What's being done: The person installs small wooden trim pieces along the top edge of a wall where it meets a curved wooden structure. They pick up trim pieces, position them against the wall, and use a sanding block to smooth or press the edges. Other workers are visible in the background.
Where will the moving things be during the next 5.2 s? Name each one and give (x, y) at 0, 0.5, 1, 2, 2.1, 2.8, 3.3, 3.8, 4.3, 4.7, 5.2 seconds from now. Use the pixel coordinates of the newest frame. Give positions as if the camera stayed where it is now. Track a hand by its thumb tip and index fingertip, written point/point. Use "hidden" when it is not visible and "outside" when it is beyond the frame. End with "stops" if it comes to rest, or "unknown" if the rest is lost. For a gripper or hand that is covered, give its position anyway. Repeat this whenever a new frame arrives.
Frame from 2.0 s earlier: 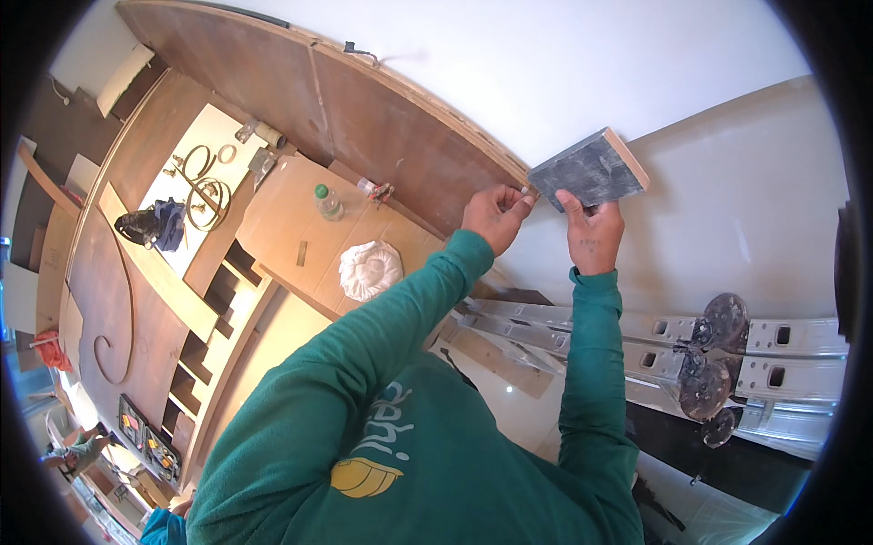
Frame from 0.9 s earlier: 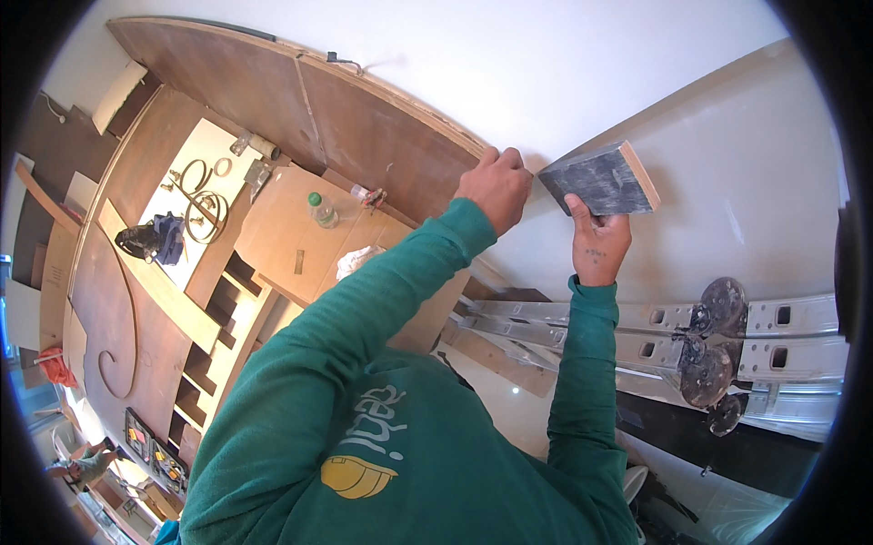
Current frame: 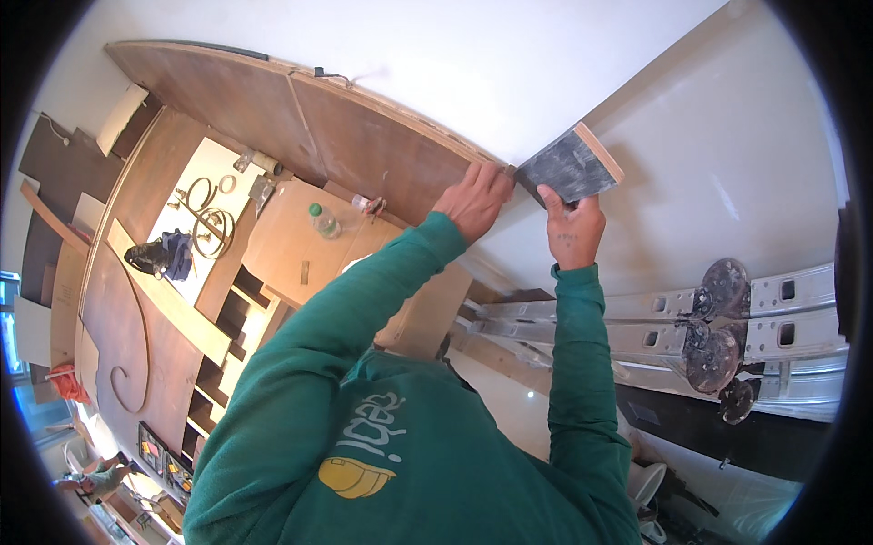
dark sanding block: (569, 166) (599, 181) (626, 211) (561, 158) (561, 156) (568, 154) (559, 149) (589, 153) (566, 161) (561, 164) (614, 194)
left hand: (499, 202)/(502, 194) (482, 274)/(476, 263) (515, 189)/(513, 181) (441, 292)/(433, 274) (404, 295)/(395, 283) (340, 375)/(331, 378) (343, 370)/(341, 368) (339, 376)/(336, 381) (324, 379)/(323, 381) (327, 381)/(324, 383) (431, 237)/(431, 217)
right hand: (543, 188)/(565, 177) (568, 191)/(587, 180) (597, 219)/(615, 208) (541, 181)/(559, 169) (540, 180)/(557, 167) (546, 167)/(564, 162) (548, 164)/(570, 152) (567, 169)/(578, 159) (541, 183)/(561, 165) (538, 184)/(556, 169) (585, 207)/(604, 192)

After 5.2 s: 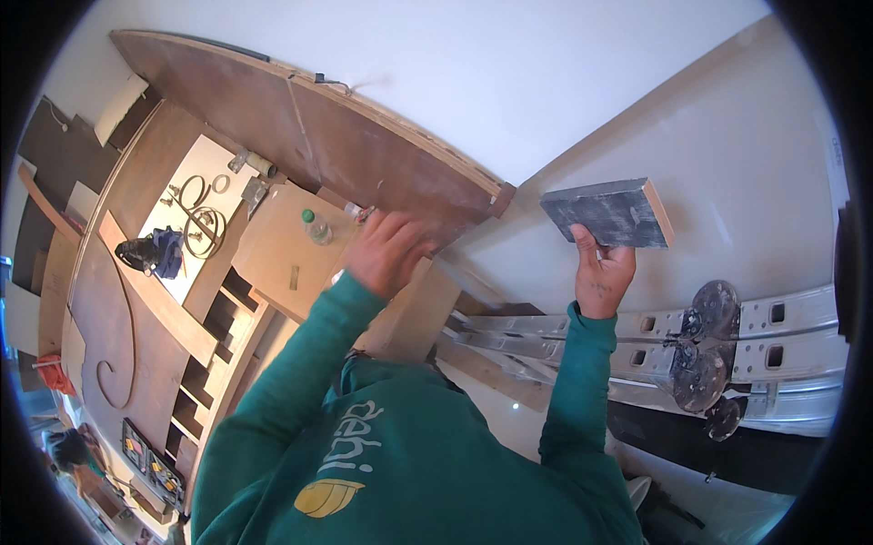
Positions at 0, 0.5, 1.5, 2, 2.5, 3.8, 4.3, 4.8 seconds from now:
dark sanding block: (607, 214) (618, 271) (609, 282) (621, 301) (575, 315) (564, 286) (572, 290) (562, 275)
left hand: (423, 250)/(423, 230) (493, 209)/(503, 200) (494, 205)/(506, 197) (495, 222)/(511, 200) (519, 213)/(506, 194) (501, 188)/(486, 184) (506, 196)/(483, 179) (502, 190)/(490, 187)
right hand: (578, 225)/(598, 211) (590, 280)/(607, 270) (580, 294)/(602, 282) (594, 316)/(615, 303) (573, 334)/(580, 319) (559, 310)/(562, 300) (567, 313)/(572, 301) (566, 294)/(567, 273)

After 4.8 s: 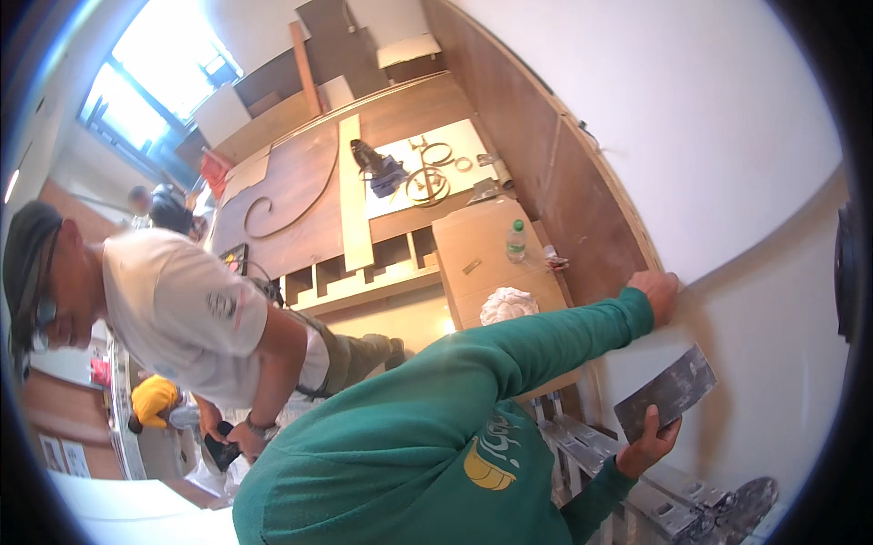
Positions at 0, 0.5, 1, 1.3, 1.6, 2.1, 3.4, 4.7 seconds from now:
dark sanding block: (666, 392) (691, 375) (724, 355) (716, 307) (712, 307) (714, 303) (744, 400) (437, 271)
left hand: (666, 297)/(659, 290) (670, 296)/(660, 289) (650, 319)/(645, 295) (654, 308)/(648, 293) (653, 304)/(641, 285) (654, 304)/(642, 281) (664, 314)/(668, 309) (362, 378)/(367, 380)
right hand: (657, 409)/(670, 396) (675, 394)/(695, 380) (700, 350)/(715, 343) (692, 314)/(707, 307) (689, 314)/(702, 309) (689, 309)/(701, 303) (723, 395)/(709, 426) (439, 281)/(442, 268)

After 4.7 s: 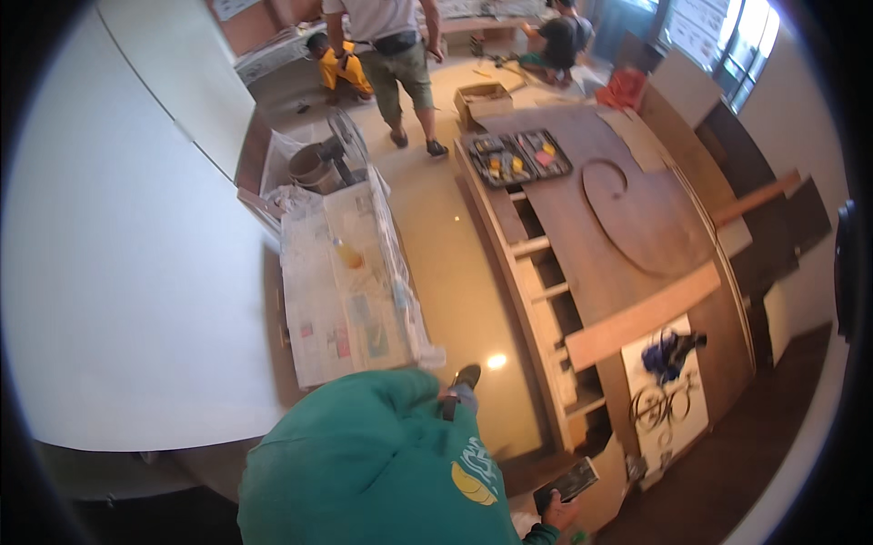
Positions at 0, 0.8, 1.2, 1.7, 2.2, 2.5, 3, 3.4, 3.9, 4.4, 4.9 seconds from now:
dark sanding block: (566, 485) (576, 309) (570, 247) (533, 222) hidden hidden hidden hidden hidden hidden hidden
left hand: (447, 398)/(445, 396) (429, 334)/(426, 328) (397, 269)/(390, 281) (385, 216)/(380, 225) (364, 166)/(357, 175) (372, 108)/(369, 114) (360, 127)/(356, 133) (369, 118)/(366, 122) (356, 111)/(351, 115) (360, 125)/(358, 127) (358, 115)/(356, 114)
right hand: (556, 491)/(569, 487) (583, 377)/(589, 379) (567, 256)/(573, 256) (531, 232)/(541, 237) (498, 152)/(507, 156) (442, 95)/(448, 97) (407, 89)/(413, 88) (420, 88)/(425, 86) (436, 59)/(435, 60) (438, 54)/(436, 54) (435, 62)/(432, 62)

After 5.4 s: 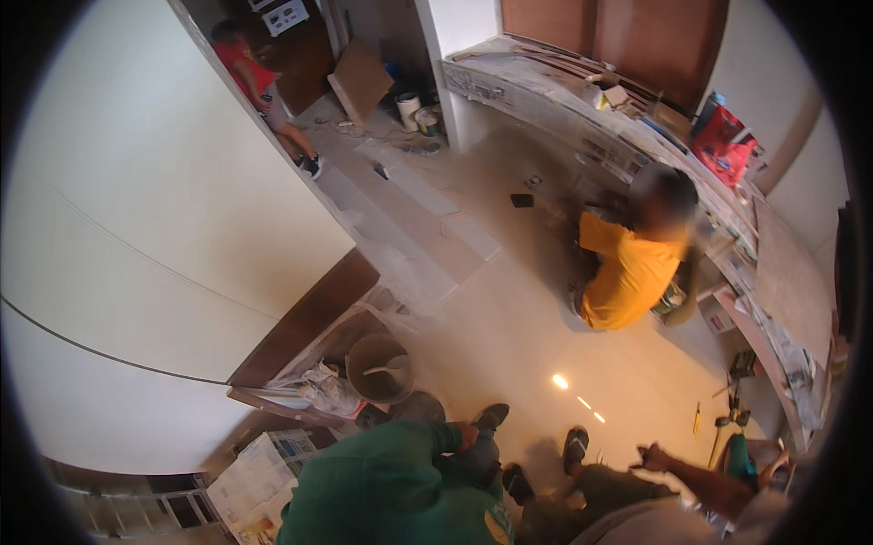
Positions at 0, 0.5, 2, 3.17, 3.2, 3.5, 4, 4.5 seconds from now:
left hand: (466, 442)/(469, 439) (485, 465)/(482, 464) outside outside outside outside outside outside
right hand: (625, 472)/(636, 452) outside outside outside outside outside outside outside

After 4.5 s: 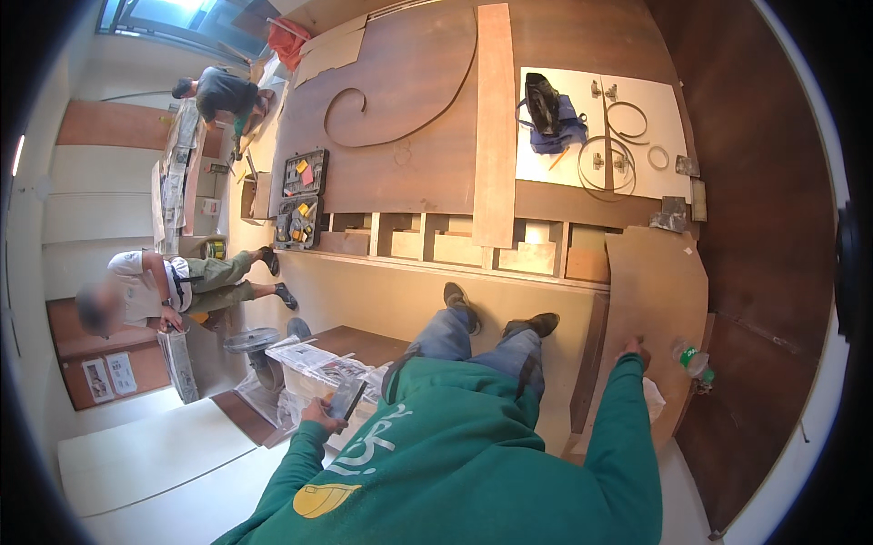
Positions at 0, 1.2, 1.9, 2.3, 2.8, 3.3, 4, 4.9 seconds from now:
dark sanding block: (345, 401) (325, 257) (310, 71) (265, 117) (346, 37) outside outside outside
short wooden trim strip: (638, 341) (603, 106) outside outside hidden hidden outside hidden
left hand: (347, 425)/(325, 407) (329, 282)/(310, 271) (293, 95)/(283, 80) (262, 137)/(246, 129) (343, 46)/(325, 48) outside outside outside
right hand: (627, 341)/(624, 349) (649, 142)/(652, 156) (583, 8)/(600, 18) (616, 55)/(633, 69) unknown

